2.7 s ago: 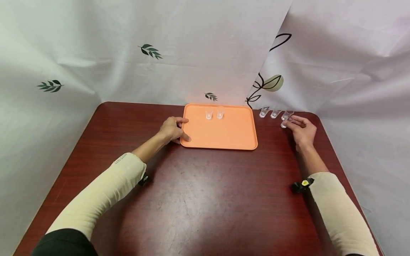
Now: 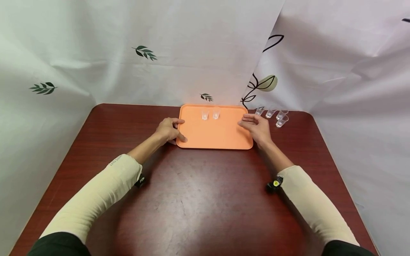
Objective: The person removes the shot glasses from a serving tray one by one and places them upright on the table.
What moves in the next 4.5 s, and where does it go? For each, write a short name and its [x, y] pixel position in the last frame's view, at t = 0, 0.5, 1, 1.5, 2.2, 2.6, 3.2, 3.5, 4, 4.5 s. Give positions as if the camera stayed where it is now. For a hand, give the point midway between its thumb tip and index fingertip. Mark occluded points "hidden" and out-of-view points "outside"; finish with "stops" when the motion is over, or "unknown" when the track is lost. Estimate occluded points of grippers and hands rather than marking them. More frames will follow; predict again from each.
clear shot glass: [216, 114] [216, 114] [217, 113] [217, 113] [221, 115] [227, 117] [238, 119] [245, 120] [258, 119] [266, 119]
right hand: [239, 118] [225, 115] [217, 112] [213, 110] [218, 113] [224, 114] [235, 115] [243, 115] [256, 115] [265, 116]

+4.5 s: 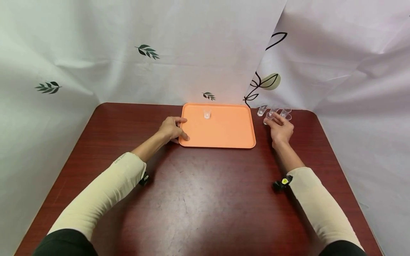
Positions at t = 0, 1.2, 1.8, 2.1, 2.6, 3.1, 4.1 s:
right hand: [268, 115] [277, 117] [274, 122] [267, 120] [255, 116] [236, 115] [205, 111]

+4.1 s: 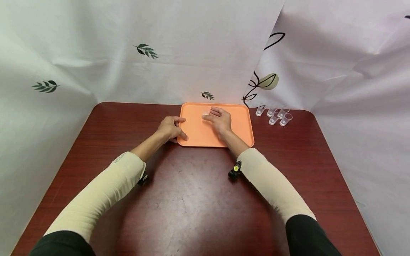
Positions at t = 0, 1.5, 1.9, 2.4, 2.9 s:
clear shot glass: [206, 112] [224, 121] [241, 121] [260, 117] [261, 118]
right hand: [204, 111] [219, 117] [238, 116] [258, 112] [259, 114]

